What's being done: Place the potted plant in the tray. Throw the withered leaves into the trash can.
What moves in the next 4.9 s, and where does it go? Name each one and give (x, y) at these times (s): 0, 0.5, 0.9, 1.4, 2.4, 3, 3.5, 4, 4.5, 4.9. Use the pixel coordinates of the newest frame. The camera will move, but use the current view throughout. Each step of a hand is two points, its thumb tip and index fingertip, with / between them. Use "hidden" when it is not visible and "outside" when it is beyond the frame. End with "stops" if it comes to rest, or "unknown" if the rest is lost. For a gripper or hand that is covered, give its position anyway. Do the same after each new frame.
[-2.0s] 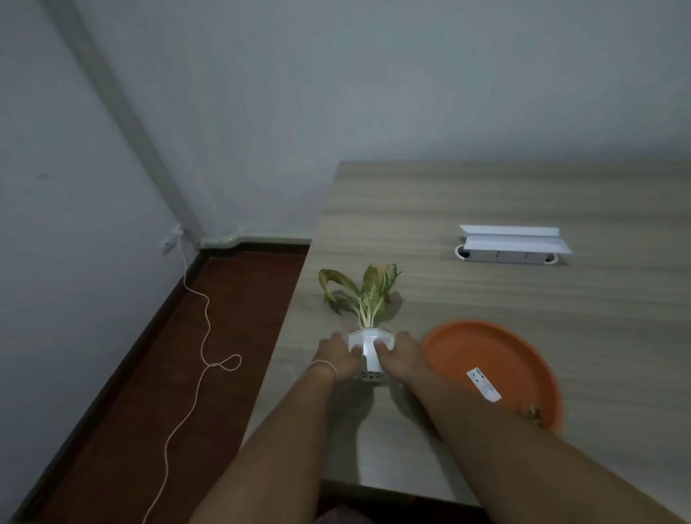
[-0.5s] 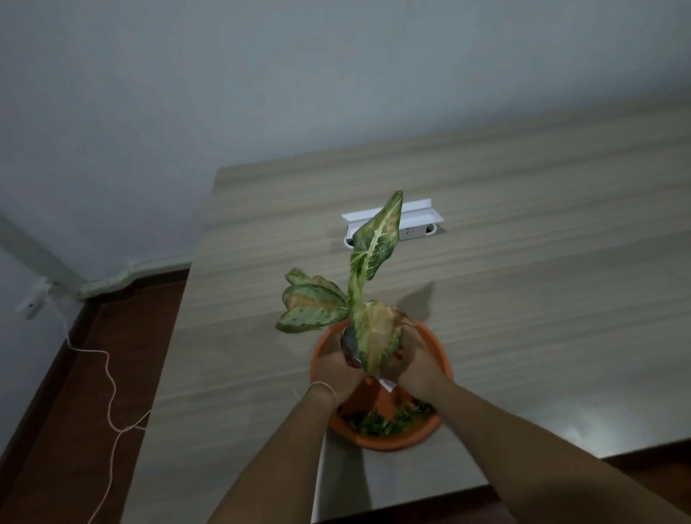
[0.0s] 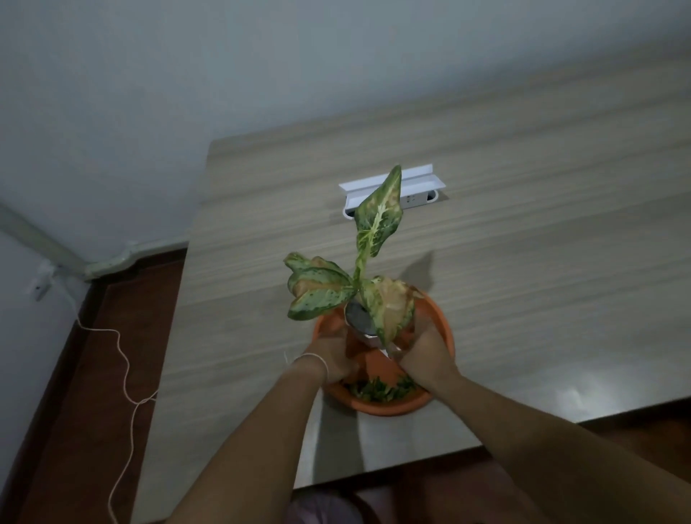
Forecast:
small bunch of withered leaves: (367, 390) hidden hidden hidden (241, 421) outside outside outside outside outside
small bunch of withered leaves: (385, 392) (383, 389) (381, 377) (379, 365) (277, 403) (273, 517) outside outside outside outside
left hand: (364, 358)/(361, 318) (374, 391)/(366, 375) (378, 390)/(370, 381) (353, 368)/(356, 368) (221, 469)/(218, 464) outside outside outside outside (225, 480)/(222, 459)
right hand: (388, 344)/(392, 310) (383, 390)/(379, 366) (384, 378)/(382, 377) (389, 361)/(390, 363) (268, 427)/(268, 433) outside outside outside outside (306, 451)/(305, 447)

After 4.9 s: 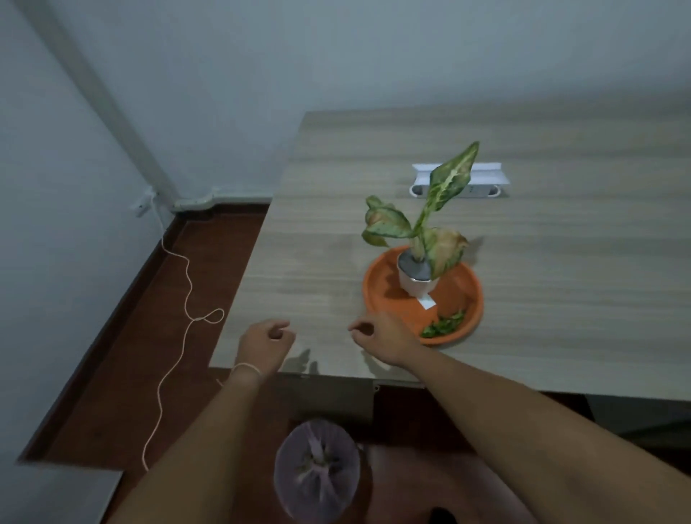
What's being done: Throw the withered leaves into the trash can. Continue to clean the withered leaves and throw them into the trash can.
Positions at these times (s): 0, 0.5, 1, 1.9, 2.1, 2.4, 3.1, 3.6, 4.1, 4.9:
small bunch of withered leaves: (435, 330) (429, 332) (426, 336) (382, 318) (349, 321) (285, 349) (286, 448) (307, 464) stops
small bunch of withered leaves: (450, 323) (443, 325) (434, 333) (411, 314) (388, 318) (317, 337) (301, 429) (307, 433) (324, 460) (324, 460)
left hand: (294, 335)/(290, 328) (432, 328)/(431, 312) (439, 330)/(438, 331) (389, 309)/(389, 309) (350, 315)/(349, 312) (271, 358)/(267, 354) (249, 468)/(245, 464) (258, 459)/(263, 447) (259, 449)/(262, 449) (361, 336)/(358, 325)
right hand: (354, 334)/(352, 334) (457, 325)/(464, 328) (451, 323)/(451, 319) (424, 306)/(423, 309) (394, 313)/(392, 316) (310, 336)/(308, 336) (277, 435)/(272, 440) (280, 438)/(280, 444) (291, 433)/(286, 442) (404, 325)/(409, 333)

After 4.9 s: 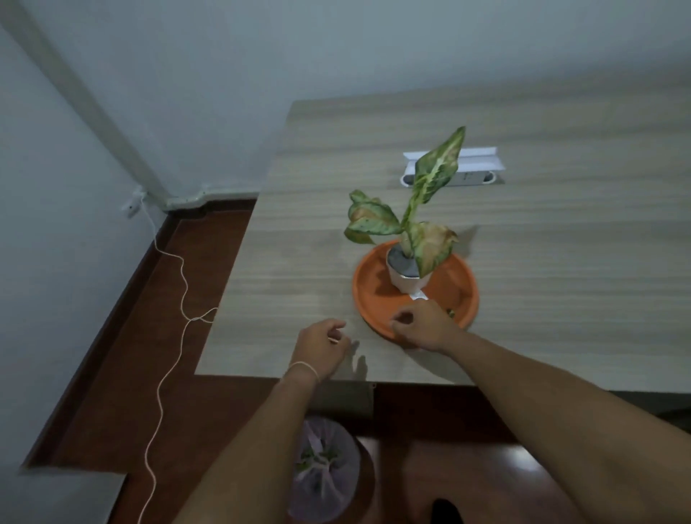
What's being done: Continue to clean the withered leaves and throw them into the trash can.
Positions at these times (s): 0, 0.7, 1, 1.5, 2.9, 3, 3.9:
small green leaf scrap: hidden hidden hidden (399, 313) (236, 456) (241, 454) hidden
withered leaf scraps and stems: (437, 321) (429, 324) (436, 317) (447, 304) (266, 430) (266, 431) hidden
left hand: (348, 339)/(346, 328) (425, 324)/(425, 325) (425, 318)/(418, 318) (405, 312)/(405, 319) (228, 467)/(232, 465) (232, 465)/(237, 463) (225, 400)/(232, 394)
right hand: (394, 326)/(399, 333) (441, 320)/(443, 315) (438, 322)/(435, 322) (448, 299)/(449, 298) (253, 434)/(251, 439) (254, 434)/(253, 439) (279, 379)/(280, 374)

